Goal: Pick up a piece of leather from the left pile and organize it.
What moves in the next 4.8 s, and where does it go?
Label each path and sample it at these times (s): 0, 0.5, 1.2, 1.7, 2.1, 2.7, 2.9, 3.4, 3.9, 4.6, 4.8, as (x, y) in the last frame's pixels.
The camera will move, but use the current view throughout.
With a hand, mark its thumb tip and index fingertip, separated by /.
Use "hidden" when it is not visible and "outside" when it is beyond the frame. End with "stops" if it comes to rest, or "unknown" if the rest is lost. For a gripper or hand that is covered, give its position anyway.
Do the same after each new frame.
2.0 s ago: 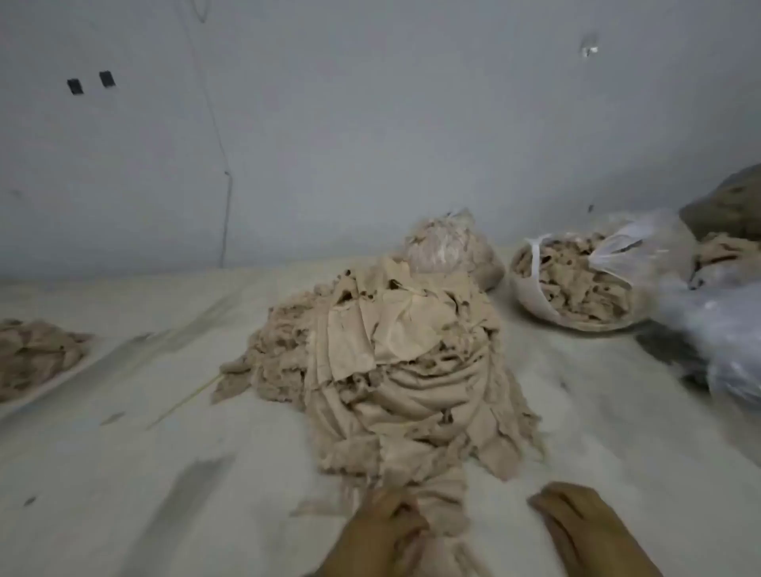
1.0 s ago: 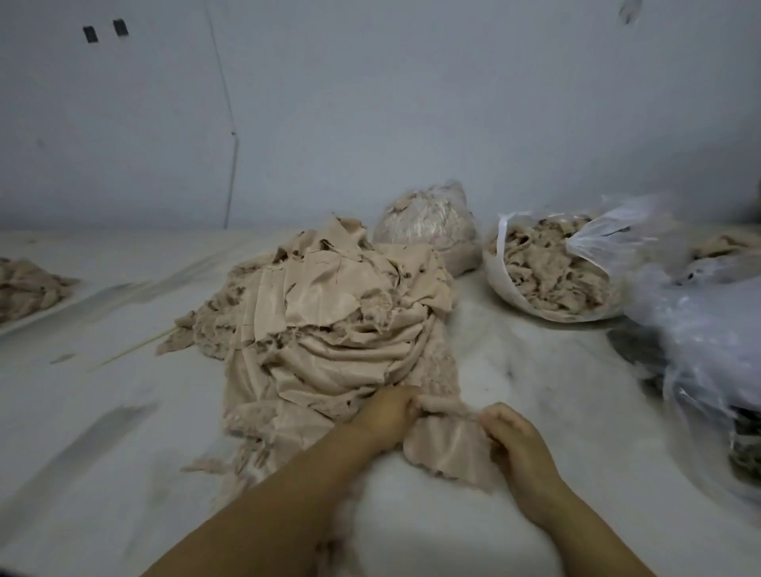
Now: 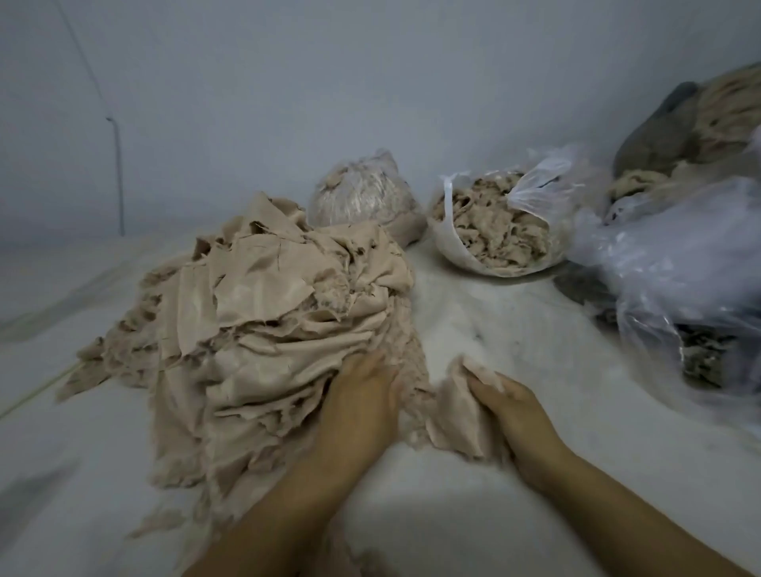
small beige leather piece: (463, 414) (479, 437) (457, 426) (477, 397) (515, 393) stops
small beige leather piece: hidden hidden hidden hidden hidden hidden (415, 398) (403, 421) (438, 419) (466, 407) (465, 408)
left hand: (398, 377)/(396, 378) (458, 398)/(445, 423) (443, 393)/(432, 396) (411, 405)/(400, 370) (359, 411)/(375, 411) (415, 402)/(424, 367) (373, 387)/(373, 359) (379, 384)/(389, 378) (385, 410)/(402, 413) (460, 433)/(430, 357) (463, 441)/(448, 381)
right hand: (464, 376)/(453, 388) (505, 366)/(512, 392) (468, 415)/(453, 386) (489, 408)/(490, 369) (390, 448)/(377, 422) (423, 390)/(421, 391) (470, 422)/(465, 431) (409, 386)/(416, 415) (461, 395)/(462, 389) (512, 358)/(498, 337) (509, 372)/(492, 362)

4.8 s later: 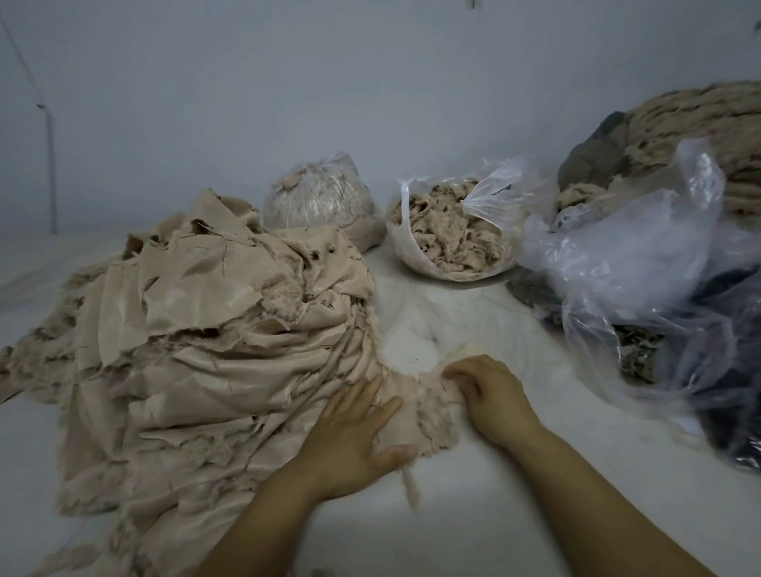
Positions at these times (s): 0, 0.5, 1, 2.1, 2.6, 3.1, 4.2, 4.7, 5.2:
small beige leather piece: (419, 413) (401, 427) (393, 431) (428, 418) (454, 393) (440, 391) (409, 426) (420, 445) (378, 420)
left hand: (415, 447)/(402, 386) (393, 468)/(381, 391) (390, 475)/(377, 386) (372, 366)/(383, 355) (355, 370)/(360, 389) (345, 363)/(355, 384) (387, 373)/(399, 390) (398, 368)/(412, 391) (344, 358)/(362, 377)
right hand: (462, 374)/(446, 366) (451, 372)/(449, 373) (418, 446)/(424, 441) (445, 371)/(458, 393) (453, 359)/(443, 362) (447, 357)/(432, 354) (406, 381)/(405, 394) (404, 380)/(399, 395) (414, 401)/(427, 429)

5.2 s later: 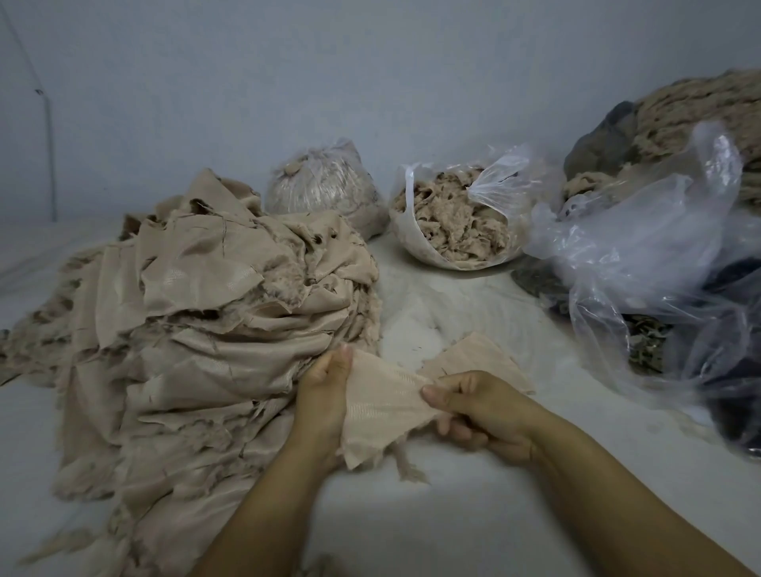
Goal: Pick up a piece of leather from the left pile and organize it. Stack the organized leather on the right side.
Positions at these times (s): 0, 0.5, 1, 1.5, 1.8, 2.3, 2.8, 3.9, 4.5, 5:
small beige leather piece: (382, 404) (404, 388) (442, 413) (468, 354) (470, 366) (477, 362) stops
small beige leather piece: hidden hidden hidden hidden hidden hidden hidden (379, 407) (376, 416) (373, 433)
left hand: (346, 343)/(365, 362) (345, 348)/(366, 371) (429, 355)/(425, 364) (420, 340)/(427, 346) (418, 367)/(422, 360) (359, 412)/(352, 397) (356, 388)/(372, 374) (349, 363)/(360, 374) (367, 412)/(366, 434) (361, 399)/(362, 435)
right hand: (418, 387)/(431, 415) (465, 338)/(453, 364) (458, 326)/(428, 362) (498, 326)/(507, 313) (501, 352)/(495, 327) (430, 373)/(416, 366) (412, 379)/(414, 393) (407, 401)/(385, 386) (375, 368)/(376, 402) (383, 364)/(389, 398)

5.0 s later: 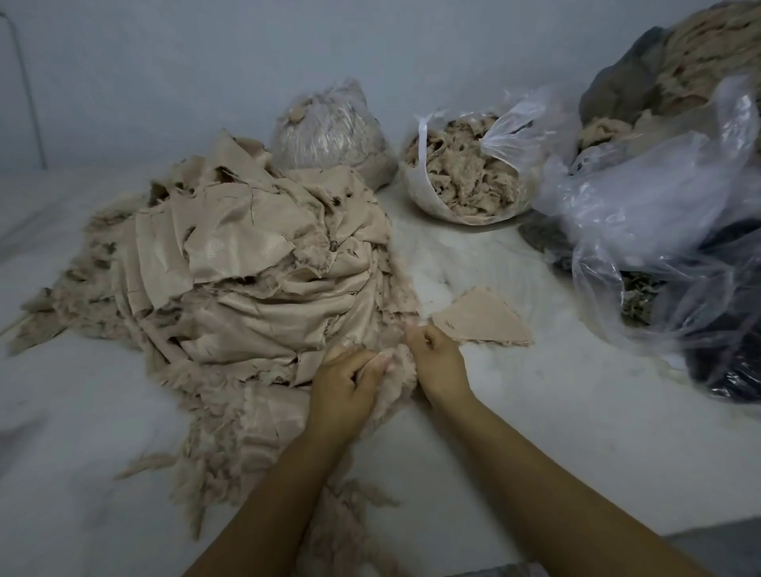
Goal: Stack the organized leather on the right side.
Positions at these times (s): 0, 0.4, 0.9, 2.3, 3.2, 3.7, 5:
small beige leather piece: (395, 378) (409, 376) (408, 393) (441, 390) (453, 377) (466, 365) (486, 311)
left hand: (385, 351)/(385, 380) (401, 348)/(381, 362) (407, 327)/(400, 351) (389, 331)/(394, 369) (454, 347)/(442, 365) (402, 349)/(411, 364) (438, 293)/(440, 313)
right hand: (401, 320)/(407, 349) (416, 334)/(410, 354) (395, 349)/(409, 369) (458, 338)/(455, 359) (461, 328)/(447, 342) (488, 322)/(483, 339) (498, 264)/(495, 281)

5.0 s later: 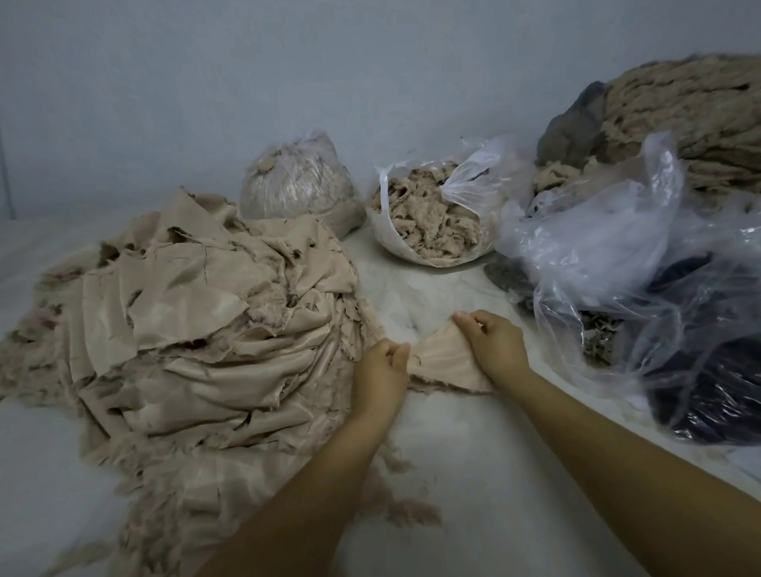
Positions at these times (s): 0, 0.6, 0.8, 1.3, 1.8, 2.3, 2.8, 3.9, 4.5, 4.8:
small beige leather piece: hidden (334, 489) (350, 477) (354, 471) (369, 453) (430, 418) (391, 425) (379, 430) (391, 455) (354, 441)
left hand: (402, 342)/(405, 362) (353, 441)/(355, 421) (346, 459)/(335, 451) (342, 383)/(337, 399) (337, 391)/(337, 398) (361, 428)/(359, 458) (374, 392)/(386, 406) (346, 370)/(359, 378) (388, 390)/(404, 411) (362, 376)/(378, 396)
right hand: (460, 309)/(460, 324) (408, 394)/(404, 399) (372, 425)/(375, 435) (359, 422)/(358, 439) (369, 423)/(379, 443) (440, 391)/(438, 400) (388, 410)/(385, 403) (453, 383)/(448, 410) (409, 387)/(411, 407) (437, 378)/(431, 426)

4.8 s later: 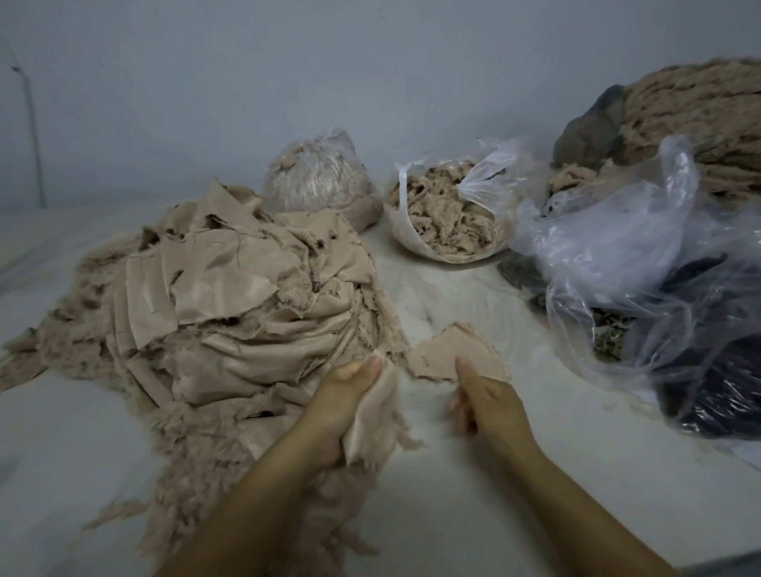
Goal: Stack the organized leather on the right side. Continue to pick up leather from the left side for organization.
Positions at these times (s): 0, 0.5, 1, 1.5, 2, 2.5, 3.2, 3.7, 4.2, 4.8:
small beige leather piece: (373, 416) (419, 408) (428, 396) (455, 353) (449, 353) (459, 355) stops
small beige leather piece: hidden hidden hidden hidden (340, 473) (347, 463) (399, 461) (405, 462) (414, 442) (400, 422)
left hand: (381, 358)/(395, 377) (353, 346)/(372, 383) (413, 385)/(419, 382) (416, 358)/(420, 368) (380, 419)/(381, 408) (345, 379)/(346, 388) (344, 404)/(328, 421) (398, 401)/(394, 413) (354, 371)/(360, 389) (347, 358)/(356, 384)
right hand: (452, 362)/(445, 408) (437, 374)/(436, 391) (448, 364)/(424, 380) (490, 338)/(490, 337) (477, 361)/(469, 357) (356, 420)/(378, 431) (393, 404)/(398, 390) (388, 433)/(405, 381) (407, 405)/(427, 421) (429, 378)/(425, 393)

